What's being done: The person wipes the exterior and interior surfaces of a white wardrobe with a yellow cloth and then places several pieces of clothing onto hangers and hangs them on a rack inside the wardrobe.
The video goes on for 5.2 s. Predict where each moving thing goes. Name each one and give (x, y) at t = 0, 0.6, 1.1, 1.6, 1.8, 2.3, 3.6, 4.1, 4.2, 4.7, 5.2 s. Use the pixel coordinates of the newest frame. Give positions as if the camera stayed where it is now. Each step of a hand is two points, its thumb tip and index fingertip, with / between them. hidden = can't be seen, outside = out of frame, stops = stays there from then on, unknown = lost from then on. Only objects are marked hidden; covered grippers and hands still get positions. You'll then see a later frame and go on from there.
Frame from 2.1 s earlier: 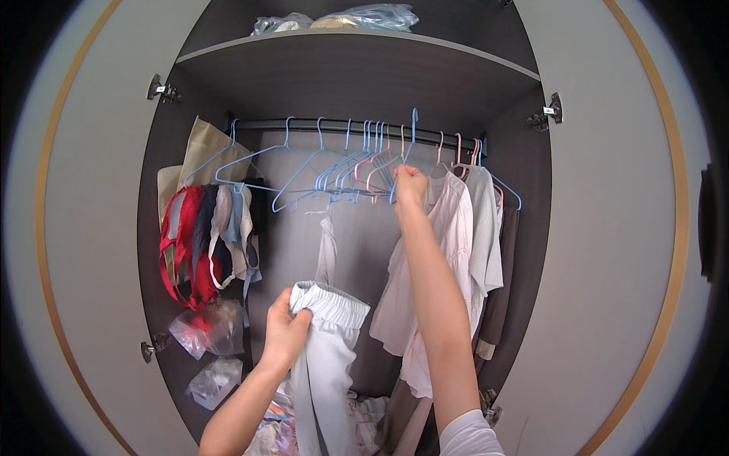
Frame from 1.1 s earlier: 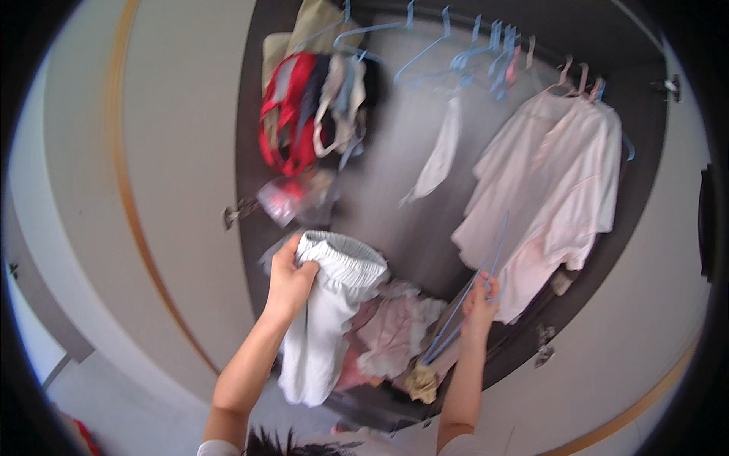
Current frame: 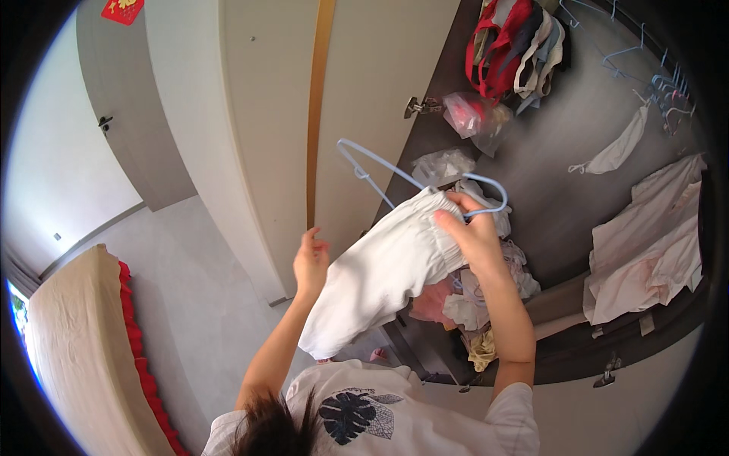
light gray pants: (382, 271) (393, 259) (390, 286) (413, 287) (424, 286) (426, 270) (387, 278) (383, 307) (388, 314) (387, 297) (396, 290)
blue hanger: (424, 192) (457, 187) (418, 191) (477, 162) (490, 170) (541, 186) (383, 258) (416, 254) (417, 252) (419, 245) (437, 237)
left hand: (328, 249)/(325, 229) (402, 250)/(398, 228) (397, 236)/(395, 219) (345, 264)/(351, 269) (360, 268)/(359, 277) (335, 233)/(333, 240) (392, 242)/(398, 236) (390, 235)/(394, 227) (384, 237)/(388, 231) (363, 231)/(368, 217) (358, 249)/(357, 247)
right hand: (437, 216)/(439, 202) (471, 215)/(456, 203) (419, 258)/(426, 229) (470, 230)/(474, 217) (482, 232)/(485, 222) (531, 232)/(534, 233) (413, 285)/(405, 267) (445, 268)/(434, 256) (445, 264)/(434, 255) (451, 252)/(437, 264) (465, 236)/(453, 248)

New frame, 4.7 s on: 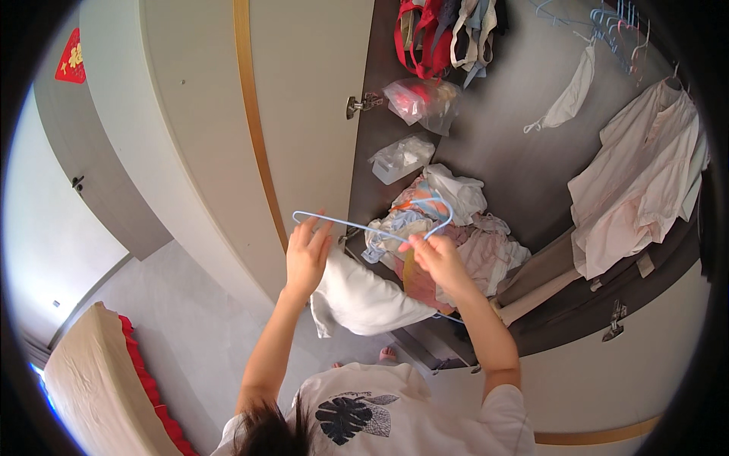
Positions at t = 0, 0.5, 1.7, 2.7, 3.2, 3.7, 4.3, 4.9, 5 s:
light gray pants: (362, 296) (375, 288) (376, 235) (457, 252) (548, 246) (636, 156) (626, 132) (613, 167) (613, 167)
blue hanger: (382, 239) (399, 227) (406, 228) (511, 237) (618, 176) hidden (665, 76) (668, 85) (668, 85)
white hanger: (642, 55) (642, 55) (642, 55) (642, 55) (642, 55) (642, 55) (642, 55) (636, 44) (631, 44)
left hand: (327, 238)/(328, 223) (329, 255)/(329, 254) (381, 298)/(378, 286) (498, 295)/(505, 283) (581, 256)/(587, 237) (651, 223)/(665, 193) (621, 172)/(628, 151) (616, 179)/(623, 159) (614, 176)/(620, 158)
right hand: (414, 240)/(405, 254) (425, 220)/(417, 234) (414, 189)/(403, 187) (509, 253)/(503, 234) (631, 186)/(623, 172) unknown

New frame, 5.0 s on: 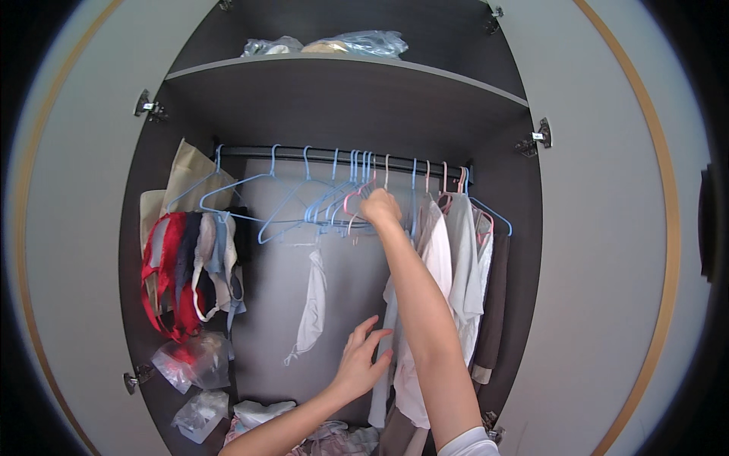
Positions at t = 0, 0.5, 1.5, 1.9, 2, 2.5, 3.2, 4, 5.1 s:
white hanger: (370, 203) (374, 198) (367, 363) outside outside outside (323, 455) outside (372, 430)
pale pink T-shirt: (330, 439) (330, 439) (330, 439) (330, 439) (330, 439) (330, 439) (330, 439) (293, 424) (263, 391)
left hand: (391, 353)/(389, 331) (355, 359)/(353, 339) outside outside outside outside outside outside outside/(279, 451)
right hand: (366, 198)/(374, 202) (368, 198)/(364, 204) (385, 408)/(373, 405) outside outside outside (299, 455)/(300, 453) outside (374, 438)/(375, 432)

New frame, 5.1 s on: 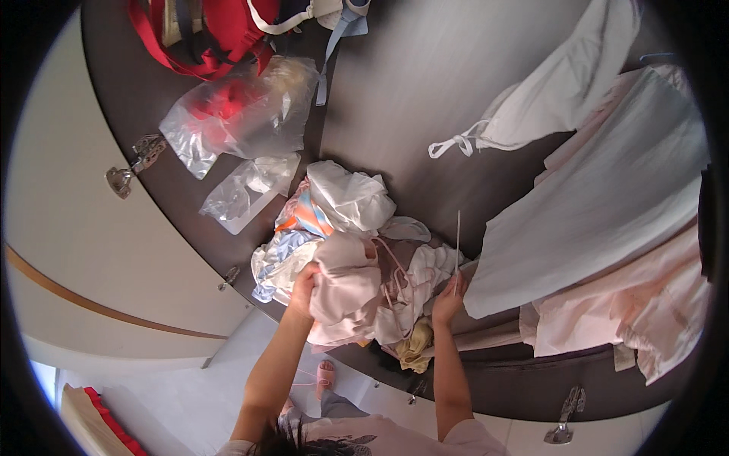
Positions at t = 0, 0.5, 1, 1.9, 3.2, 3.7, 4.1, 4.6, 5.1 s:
white hanger: (458, 268) (332, 358) (244, 342) (261, 413) (214, 404) (219, 363) (208, 402) (202, 401) (163, 383)
pale pink T-shirt: (344, 287) (290, 353) (256, 383) (187, 413) (205, 344) (236, 342) (228, 413) (204, 413) (202, 383)
left hand: (319, 268)/(337, 261) (260, 359)/(277, 336) (262, 422)/(263, 410) (166, 392)/(161, 388) (212, 410)/(209, 404) (242, 444)/(240, 440) (142, 405)/(119, 393) (109, 408)/(115, 407) (122, 377)/(115, 363)
right hand: (453, 280)/(458, 272) (319, 323)/(311, 327) (265, 376)/(266, 370) (303, 424)/(290, 420) (215, 384)/(228, 404) (217, 358)/(221, 349) (213, 410)/(244, 415) (216, 414)/(220, 404) (177, 395)/(183, 387)

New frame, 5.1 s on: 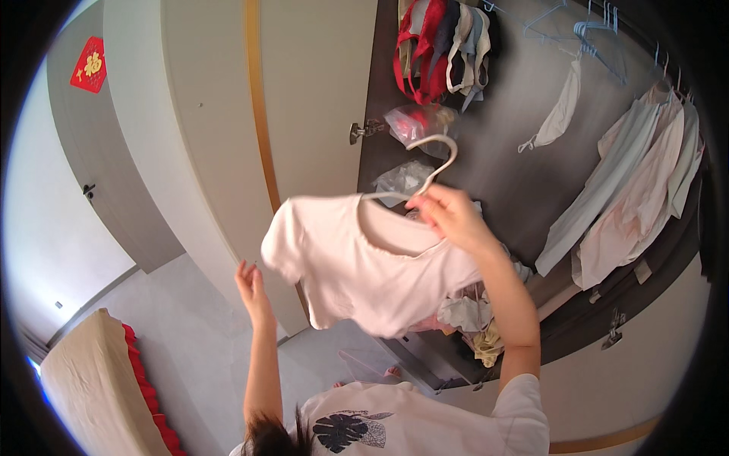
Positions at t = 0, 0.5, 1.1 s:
white hanger: (404, 199) (465, 131) (477, 183)
pale pink T-shirt: (364, 268) (399, 215) (456, 263)
left hand: (257, 272)/(249, 265) (355, 287)/(364, 285) (338, 303)/(338, 297)
right hand: (419, 199)/(412, 207) (479, 127)/(470, 141) (488, 183)/(484, 192)

